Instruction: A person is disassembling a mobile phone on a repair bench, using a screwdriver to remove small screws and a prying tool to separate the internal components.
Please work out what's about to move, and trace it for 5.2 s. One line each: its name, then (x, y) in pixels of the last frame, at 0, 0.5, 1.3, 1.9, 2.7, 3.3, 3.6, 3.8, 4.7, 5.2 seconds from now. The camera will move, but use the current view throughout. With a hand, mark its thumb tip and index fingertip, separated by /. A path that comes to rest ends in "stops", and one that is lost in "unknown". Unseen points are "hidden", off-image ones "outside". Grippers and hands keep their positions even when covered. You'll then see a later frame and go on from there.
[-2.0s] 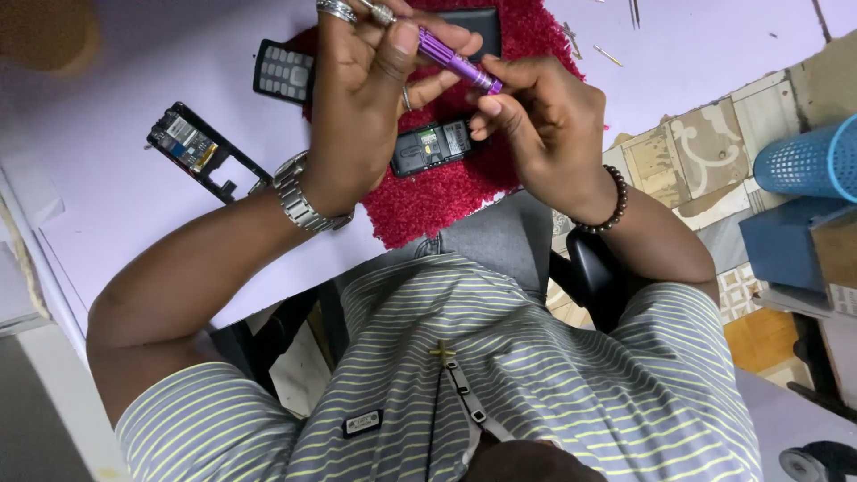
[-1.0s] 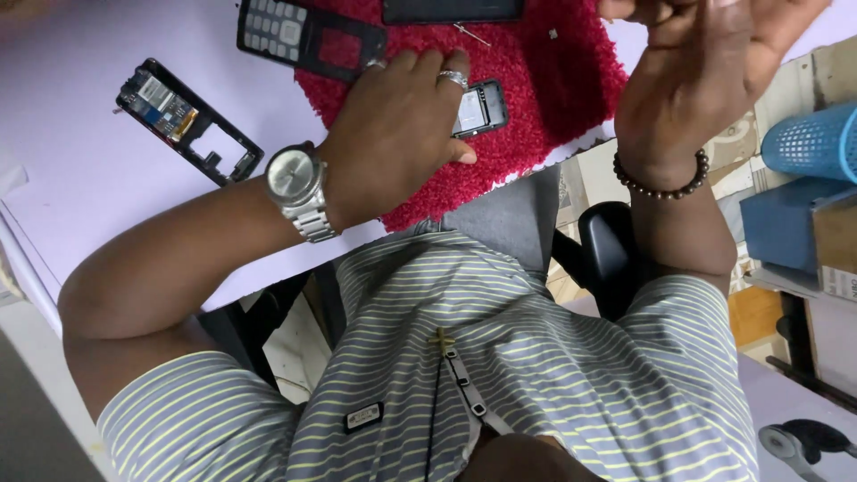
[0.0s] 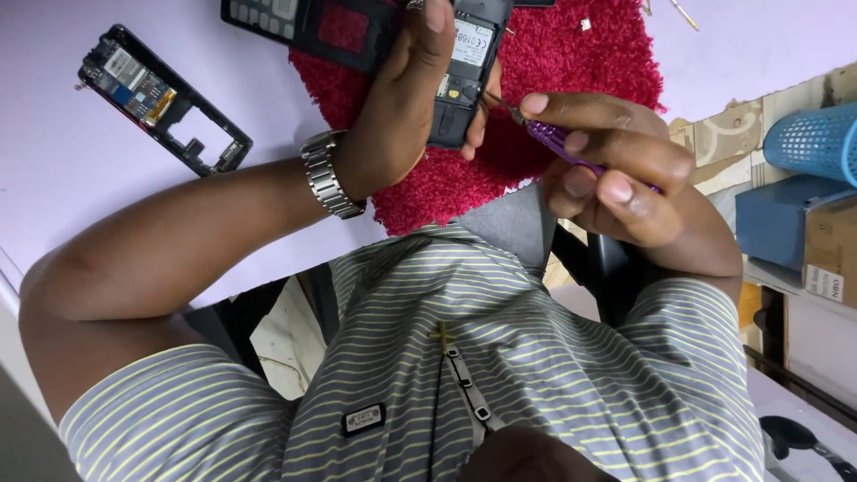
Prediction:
purple precision screwdriver: (560, 139) (537, 131) (561, 32) (529, 37) (500, 72) (509, 86) (502, 112) (505, 94) (592, 34) (602, 91)
black mobile phone with open back: (465, 67) (460, 74) (437, 53) (444, 15) (467, 138) (467, 138) (467, 138) (467, 138) (467, 138) (476, 104)
purple screwdriver end cap: hidden hidden hidden hidden hidden hidden hidden hidden (669, 83) (683, 110)
left hand: (438, 12)/(491, 78) (438, 17)/(486, 83) (479, 62)/(453, 22) (478, 31)/outside (503, 52)/(497, 37) (513, 83)/(514, 66) (504, 93)/(516, 89) (501, 69)/(540, 46) outside/(473, 36) (487, 124)/(478, 67)
right hand: (577, 164)/(610, 179) (558, 158)/(574, 144) (595, 13)/outside (530, 78)/(508, 80) (500, 114)/(495, 95) (530, 123)/(509, 102) (530, 105)/(509, 158) (532, 84)/(513, 152) (598, 52)/(623, 44) (598, 102)/(643, 80)

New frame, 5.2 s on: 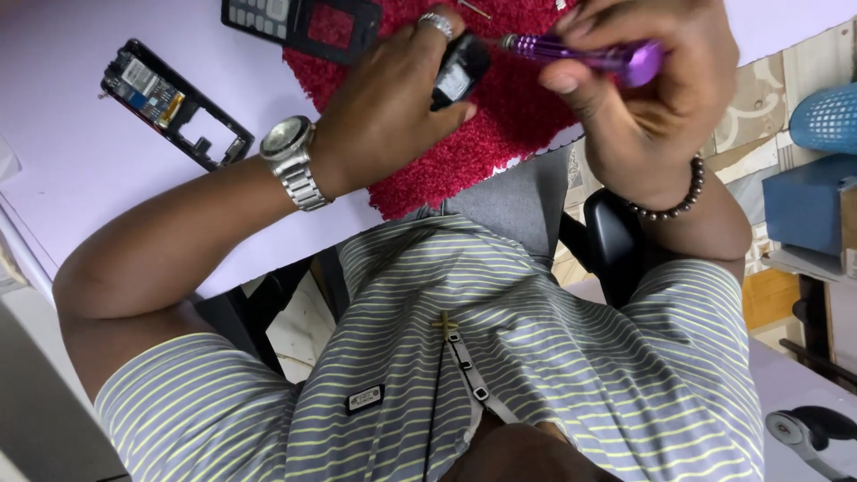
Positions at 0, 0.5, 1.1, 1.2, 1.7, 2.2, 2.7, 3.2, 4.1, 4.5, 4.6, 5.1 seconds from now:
purple precision screwdriver: (562, 51) (542, 109) (514, 113) (515, 112) (506, 108) (497, 98) (489, 103) (490, 99) (499, 101) (497, 102) (497, 99) (500, 94)
black mobile phone with open back: (453, 80) (436, 65) (431, 68) (431, 69) (426, 69) stops
left hand: (472, 104)/(456, 46) (425, 3)/(471, 16) (430, 14)/(463, 11) (431, 17)/outside (425, 13)/(457, 28) (417, 14)/(457, 52) (418, 10)/(456, 64) stops
right hand: (559, 61)/(602, 36) (551, 122)/(570, 126) (517, 121)/(531, 109) (515, 121)/(535, 113) (510, 119)/(521, 113) (489, 113)/(511, 109) (486, 118)/(529, 129) (496, 116)/(529, 107) (482, 140)/(520, 107) (496, 125)/(519, 104) (513, 112)/(522, 105) (505, 117)/(529, 111)

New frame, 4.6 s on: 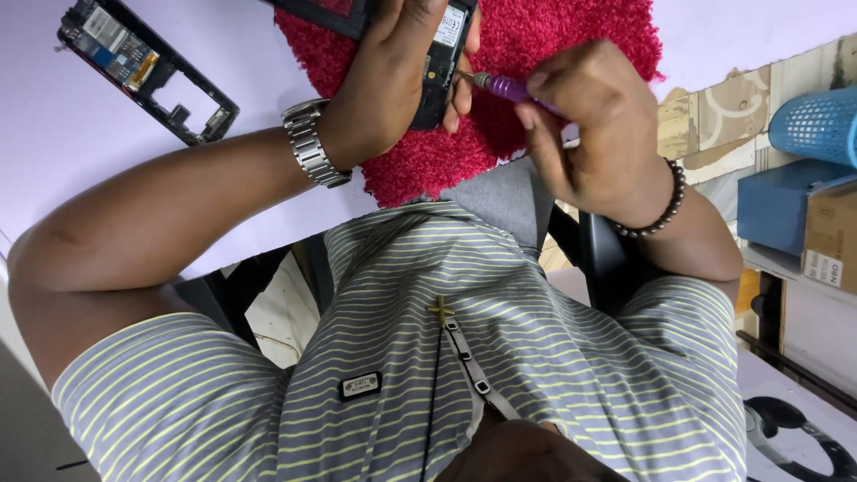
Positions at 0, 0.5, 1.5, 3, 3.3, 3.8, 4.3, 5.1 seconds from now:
purple precision screwdriver: (513, 90) (515, 84) (521, 93) (523, 90) (516, 94) (564, 92) (530, 59) (585, 51)
black mobile phone with open back: (443, 55) (442, 55) (445, 54) (441, 56) (442, 56) (447, 56) (459, 28) (449, 60)
left hand: outside/(468, 42) outside/(468, 46) outside/(469, 42) outside/(468, 46) outside/(467, 45) outside/(476, 36) (465, 49)/(477, 8) (433, 4)/(478, 33)
right hand: (529, 105)/(539, 99) (520, 110)/(543, 104) (529, 112)/(547, 98) (515, 129)/(551, 104) (521, 119)/(548, 104) (605, 99)/(596, 83) (468, 67)/(485, 69) (539, 54)/(561, 59)

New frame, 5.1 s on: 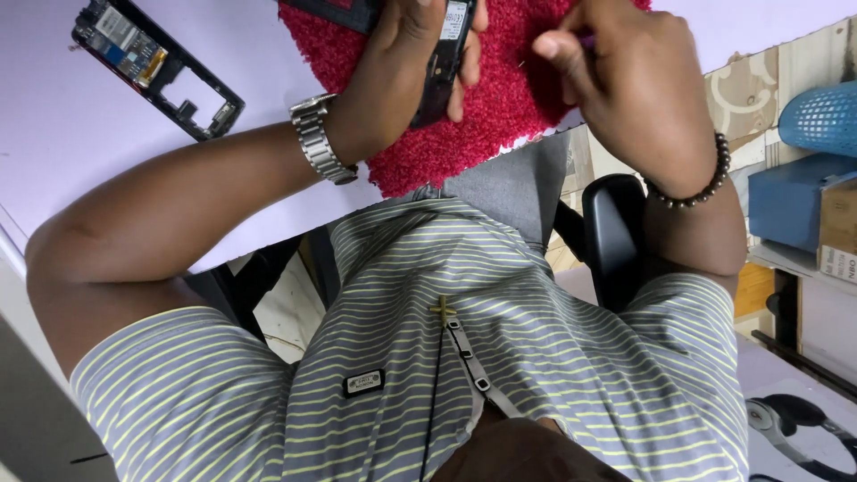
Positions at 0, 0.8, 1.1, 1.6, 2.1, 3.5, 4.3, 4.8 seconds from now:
purple precision screwdriver: (587, 42) (522, 155) (517, 150) (510, 147) (503, 155) (498, 123) (502, 122) (496, 116)
black mobile phone with open back: (447, 51) (465, 92) (459, 92) (459, 95) (463, 92) (459, 82) stops
left hand: outside/(476, 24) (436, 6)/(522, 45) (440, 10)/(518, 45) (433, 4)/(520, 44) (451, 21)/(516, 51) (441, 12)/(506, 36) stops
right hand: (539, 45)/(562, 50) (581, 206)/(568, 195) (567, 192)/(564, 184) (559, 194)/(558, 180) (519, 192)/(527, 153) (475, 187)/(534, 153) (499, 165)/(540, 128) (492, 146)/(531, 139)

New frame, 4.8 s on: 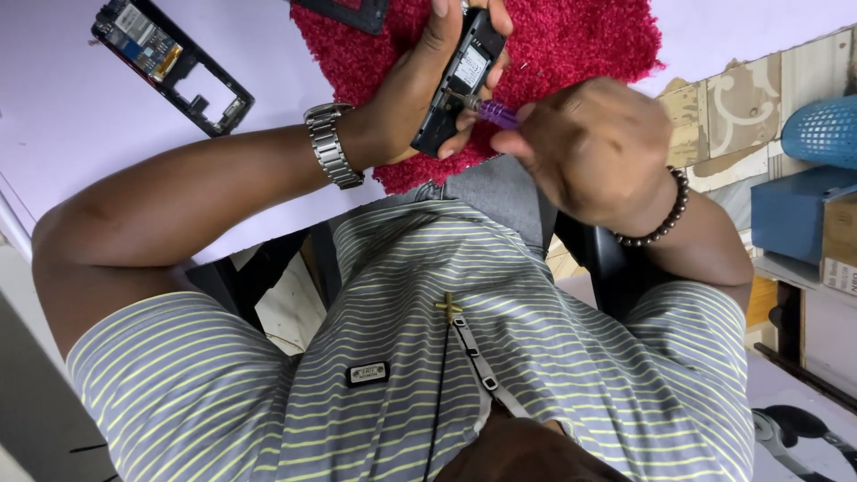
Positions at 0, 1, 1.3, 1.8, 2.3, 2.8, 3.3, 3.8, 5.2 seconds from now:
purple precision screwdriver: (497, 114) (502, 120) (514, 132) (502, 116) (508, 124) (521, 121) (514, 122) (514, 124) (588, 67)
black mobile phone with open back: (461, 82) (460, 84) (463, 85) (460, 81) (465, 87) (471, 90) (466, 94) (469, 96) (463, 57)
left hand: (442, 8)/(506, 40) (438, 8)/(508, 45) (441, 7)/(509, 45) (439, 10)/(507, 47) (441, 5)/(513, 51) (437, 10)/(514, 47) (435, 13)/(511, 50) (435, 13)/(512, 51) outside/(467, 16)
right hand: (492, 143)/(530, 136) (507, 150)/(533, 139) (508, 151)/(522, 106) (507, 142)/(540, 122) (525, 153)/(542, 141) (547, 139)/(539, 124) (545, 133)/(545, 133) (549, 137)/(551, 132) (641, 44)/(619, 39)

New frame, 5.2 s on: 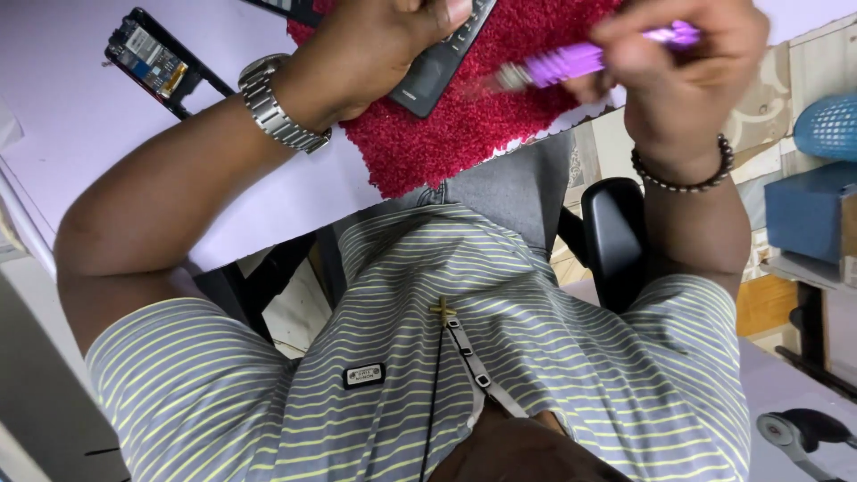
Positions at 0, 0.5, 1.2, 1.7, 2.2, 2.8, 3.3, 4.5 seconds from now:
purple precision screwdriver: (573, 60) (549, 19) (490, 20) (479, 77) outside (570, 6) (540, 7) (548, 62)
black mobile phone with open back: (445, 54) (427, 47) (442, 110) stops
purple screwdriver end cap: (683, 33) hidden hidden hidden (473, 68) (566, 46) (646, 27) outside
left hand: outside/(453, 16) outside/(441, 3) (519, 55)/outside (500, 107)/(523, 106) outside (579, 57)/(592, 21) outside (571, 60)/(565, 47)
right hand: (623, 35)/(604, 31) outside/(596, 40) (551, 55)/outside (498, 115)/(472, 82) (466, 91)/(464, 10) (589, 63)/(562, 80) (625, 42)/outside (557, 87)/outside

